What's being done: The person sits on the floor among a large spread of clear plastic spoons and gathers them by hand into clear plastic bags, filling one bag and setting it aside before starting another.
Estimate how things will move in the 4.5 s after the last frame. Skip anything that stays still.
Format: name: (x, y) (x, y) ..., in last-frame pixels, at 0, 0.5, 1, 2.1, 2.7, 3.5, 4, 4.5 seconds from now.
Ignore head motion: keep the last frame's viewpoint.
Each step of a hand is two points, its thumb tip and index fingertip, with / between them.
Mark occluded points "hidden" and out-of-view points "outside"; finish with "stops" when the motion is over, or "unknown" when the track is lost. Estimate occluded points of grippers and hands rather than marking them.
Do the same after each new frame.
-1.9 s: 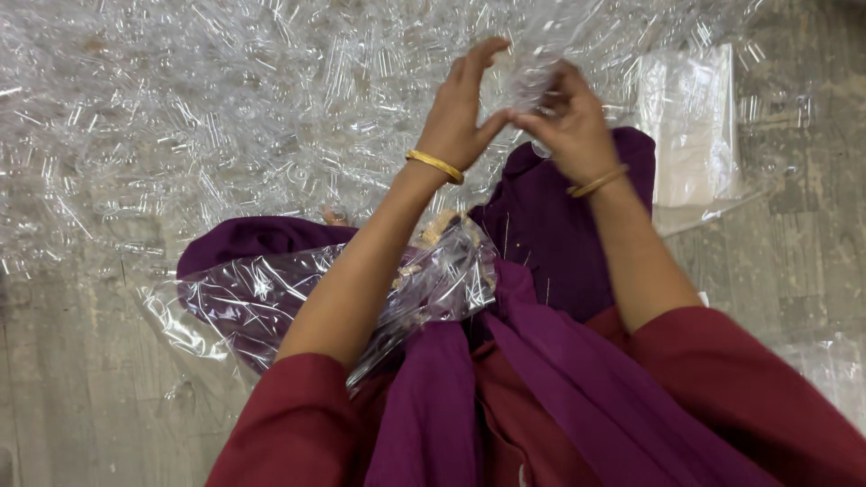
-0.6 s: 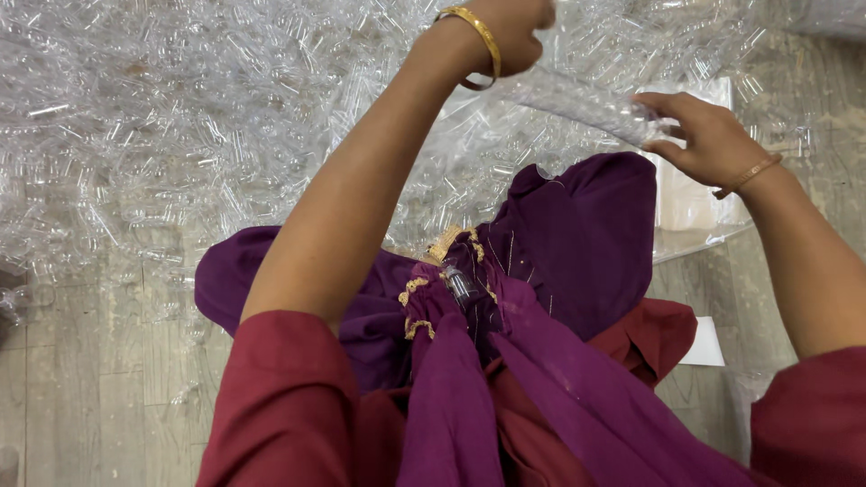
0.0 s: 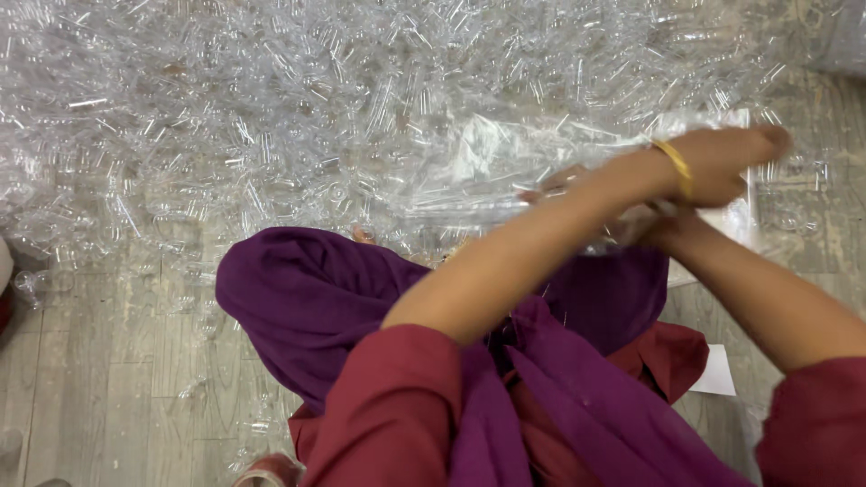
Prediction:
clear plastic bag: (534, 176) (622, 263) (595, 258) stops
stack of clear plastic pieces: (480, 207) (523, 232) stops
stack of clear plastic pieces: hidden hidden (396, 142) (416, 140) (453, 142) (442, 115) (444, 111) (432, 112)
left hand: (726, 175)/(780, 146) (770, 365)/(767, 362) (410, 149)/(410, 127) (432, 163)/(407, 112) (451, 170)/(438, 133) (442, 146)/(426, 122) (441, 157)/(425, 125) (424, 161)/(409, 131)
right hand: (589, 224)/(576, 193) (596, 290)/(593, 268) (788, 252)/(781, 210) (440, 113)/(435, 113) (491, 108)/(486, 104) (508, 40)/(507, 15) (466, 76)/(468, 101) (473, 88)/(444, 59)

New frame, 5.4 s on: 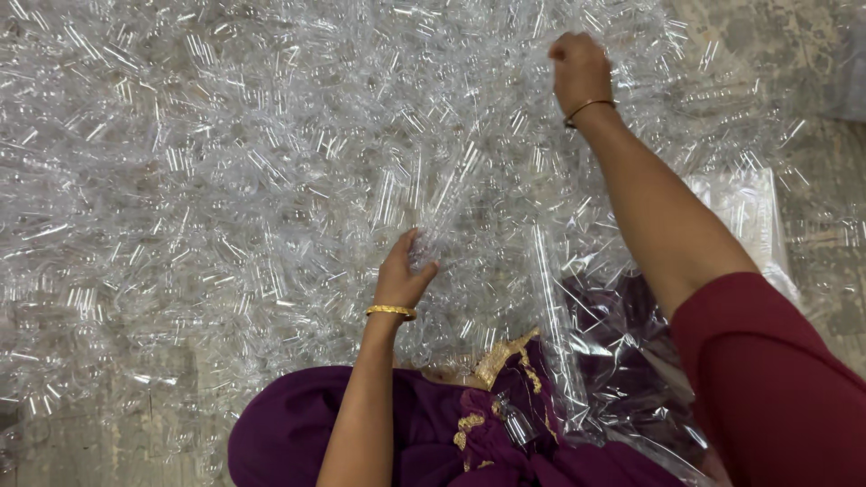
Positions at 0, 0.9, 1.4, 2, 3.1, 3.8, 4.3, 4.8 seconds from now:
clear plastic bag: (625, 338) (625, 338) (625, 338) (625, 338) (625, 338) (636, 381) (636, 265) (632, 305)
stack of clear plastic pieces: (449, 192) (420, 157) (456, 118) (517, 140) (542, 183) (851, 300) outside outside
left hand: (437, 263)/(415, 228) (434, 240)/(415, 204) (504, 226)/(482, 177) (541, 273)/(509, 210) (518, 299)/(507, 246) (736, 395)/(772, 342) (837, 359)/(850, 321) (805, 486)/(822, 478)
right hand: (560, 51)/(548, 37) (504, 185)/(505, 179) (516, 278)/(506, 267) (566, 297)/(560, 266) (604, 255)/(635, 216) (812, 385)/(861, 349) outside outside

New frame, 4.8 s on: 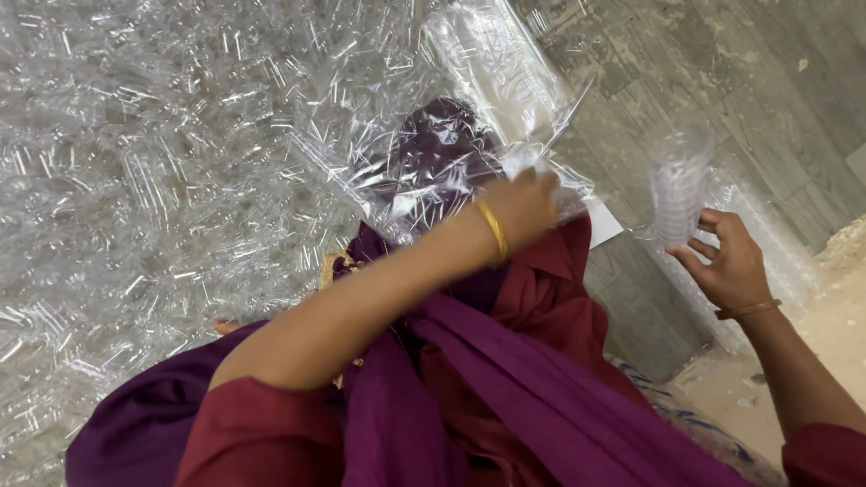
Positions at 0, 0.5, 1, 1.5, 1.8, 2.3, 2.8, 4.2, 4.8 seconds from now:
clear plastic bag: (433, 162) (477, 164) (465, 164) (481, 192) (460, 202) stops
stack of clear plastic pieces: (679, 189) (525, 210) (408, 215) (402, 223) (402, 223) (402, 223) (402, 223) hidden hidden
stack of clear plastic pieces: hidden hidden hidden hidden hidden (148, 223) (209, 178) (184, 170) (182, 156)
left hand: (546, 222)/(559, 208) (652, 190)/(652, 138) (636, 151)/(636, 82) (276, 83)/(275, 76) (208, 151)/(207, 134) (119, 213)/(138, 199) (218, 183)/(179, 157) (207, 192)/(174, 174) (212, 192)/(177, 177)
right hand: (670, 250)/(692, 216) (586, 232)/(587, 188) (493, 196)/(466, 167) (546, 275)/(534, 249) (602, 100)/(616, 109) (273, 86)/(279, 63) (207, 166)/(216, 144) (204, 84)/(180, 74) (157, 103)/(154, 103)

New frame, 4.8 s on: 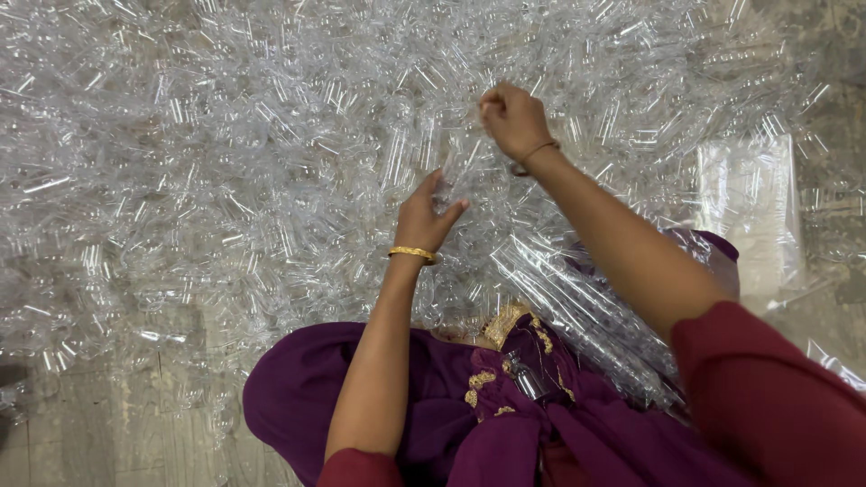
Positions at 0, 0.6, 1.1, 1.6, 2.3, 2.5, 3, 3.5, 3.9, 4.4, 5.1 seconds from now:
stack of clear plastic pieces: (460, 160) (437, 164) (435, 168) (444, 163) (449, 164) (461, 148) (451, 143) (464, 147) (480, 142) (446, 116) (481, 125)
left hand: (467, 203)/(439, 171) (441, 211)/(413, 177) (434, 216)/(409, 182) (438, 218)/(413, 186) (437, 222)/(417, 188) (437, 220)/(417, 183) (430, 217)/(410, 181) (447, 224)/(432, 178) (445, 222)/(431, 177) (454, 200)/(427, 155) (461, 217)/(440, 170)
right hand: (478, 110)/(475, 109) (468, 119)/(460, 116) (505, 95)/(500, 90) (512, 122)/(510, 106) (540, 97)/(542, 86) (519, 83)/(511, 71) (521, 60)/(512, 40) (537, 148)/(543, 129) (548, 72)/(533, 48) (474, 217)/(465, 191) (485, 193)/(501, 130)

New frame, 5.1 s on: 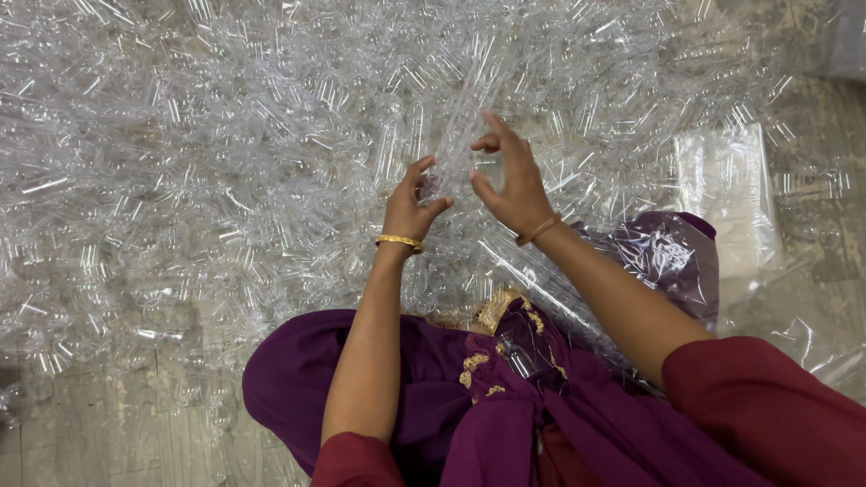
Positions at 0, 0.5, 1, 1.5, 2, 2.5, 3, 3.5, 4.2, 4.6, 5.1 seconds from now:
clear plastic bag: (609, 284) (609, 284) (609, 284) (609, 284) (619, 274) (626, 276) (617, 274) (590, 284) stops
stack of clear plastic pieces: (467, 115) (475, 123) (375, 62) (627, 136) outside (675, 312) (620, 254) (620, 254) hidden hidden hidden
stack of clear plastic pieces: hidden hidden hidden hidden hidden hidden hidden hidden (387, 180) (432, 209) (418, 199)
left hand: (451, 205)/(430, 160) (452, 208)/(433, 164) (423, 137)/(383, 100) (612, 173)/(601, 124) (805, 353)/(805, 337) (863, 394)/outside (690, 275)/(716, 241) (456, 228)/(462, 194) (390, 184)/(384, 155) (441, 187)/(443, 184) (406, 175)/(418, 170)
right hand: (472, 176)/(485, 115) (517, 118)/(527, 66) (460, 171)/(447, 138) (627, 194)/(642, 158) outside (748, 351)/(774, 321) (838, 290)/(821, 287) (663, 97)/(671, 87) (512, 196)/(501, 156) (547, 149)/(532, 117) (463, 132)/(451, 127)

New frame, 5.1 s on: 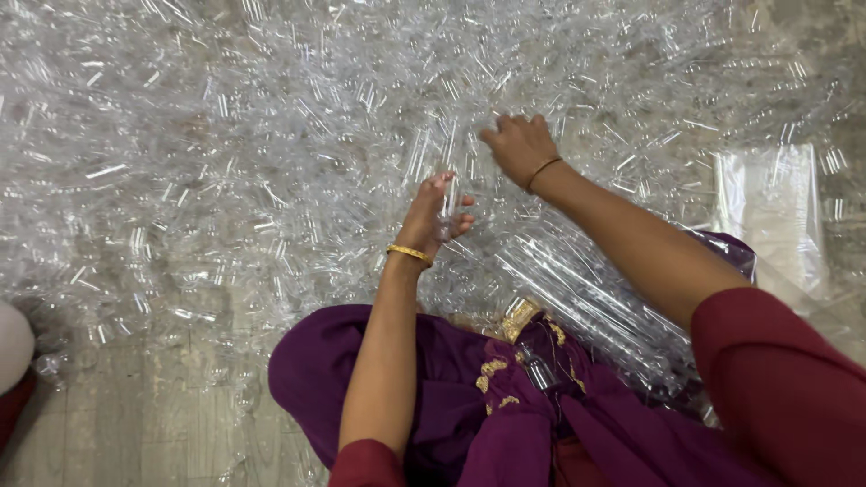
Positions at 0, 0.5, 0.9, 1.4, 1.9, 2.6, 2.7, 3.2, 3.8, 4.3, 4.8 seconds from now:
stack of clear plastic pieces: (448, 203) (461, 197) (471, 187) (450, 179) (463, 174) (389, 190) (392, 192) (433, 165) (420, 166) (433, 167) (432, 161)
left hand: (438, 178)/(450, 174) (443, 173)/(453, 156) (471, 195)/(462, 174) (456, 210)/(439, 176) (462, 218)/(447, 182) (401, 210)/(383, 162) (405, 215)/(387, 172) (430, 213)/(416, 167) (412, 215)/(395, 174) (420, 220)/(406, 172) (414, 225)/(400, 177)
right hand: (497, 139)/(486, 134) (492, 137)/(491, 106) (502, 129)/(496, 104) (465, 129)/(486, 109) (486, 144)/(485, 115) (492, 129)/(481, 109) (504, 132)/(489, 114) (466, 132)/(432, 105) (443, 129)/(435, 92) (446, 117)/(440, 125) (471, 129)/(451, 102)

